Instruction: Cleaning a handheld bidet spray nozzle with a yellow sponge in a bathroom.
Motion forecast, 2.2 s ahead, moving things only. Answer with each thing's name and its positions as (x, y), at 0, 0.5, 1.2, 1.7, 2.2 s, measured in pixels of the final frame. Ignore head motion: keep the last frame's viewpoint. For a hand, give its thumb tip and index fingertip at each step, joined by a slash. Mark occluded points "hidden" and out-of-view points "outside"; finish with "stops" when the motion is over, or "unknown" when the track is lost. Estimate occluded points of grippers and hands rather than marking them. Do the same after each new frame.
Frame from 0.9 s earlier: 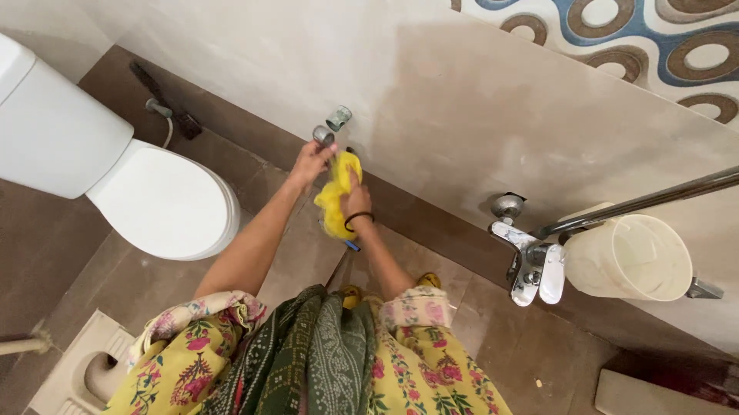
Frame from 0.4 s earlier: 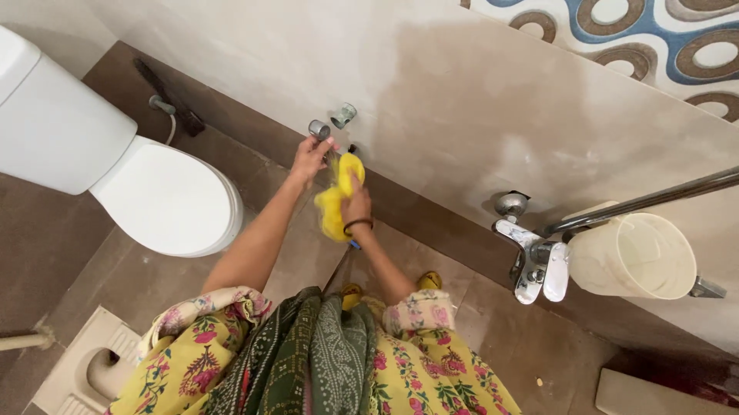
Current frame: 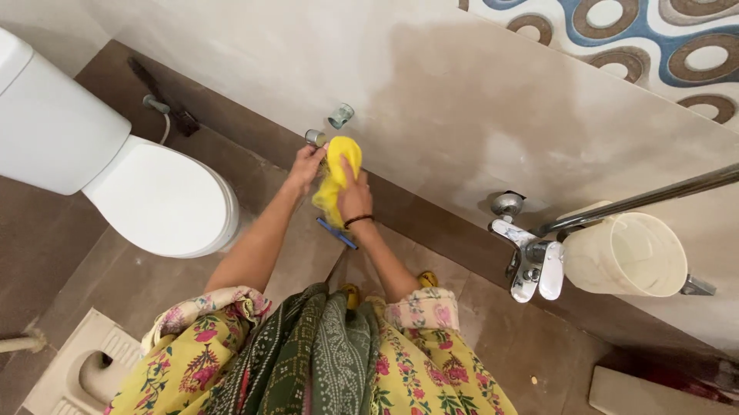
chrome handheld bidet sprayer: (316, 142) (337, 152) (340, 161) (336, 164) (344, 167)
yellow sponge: (338, 173) (397, 201) (429, 200) (437, 255) (437, 255)
cream plastic mug: (625, 255) (625, 255) (625, 255) (625, 255) (680, 290)
left hand: (327, 145)/(329, 151) (346, 150)/(347, 155) (349, 160)/(350, 157) (346, 163)/(347, 161) (353, 168)/(354, 163)
right hand: (344, 190)/(344, 155) (401, 216)/(406, 186) (439, 209)/(434, 183) (591, 251)/(626, 249) (638, 312)/(675, 340)

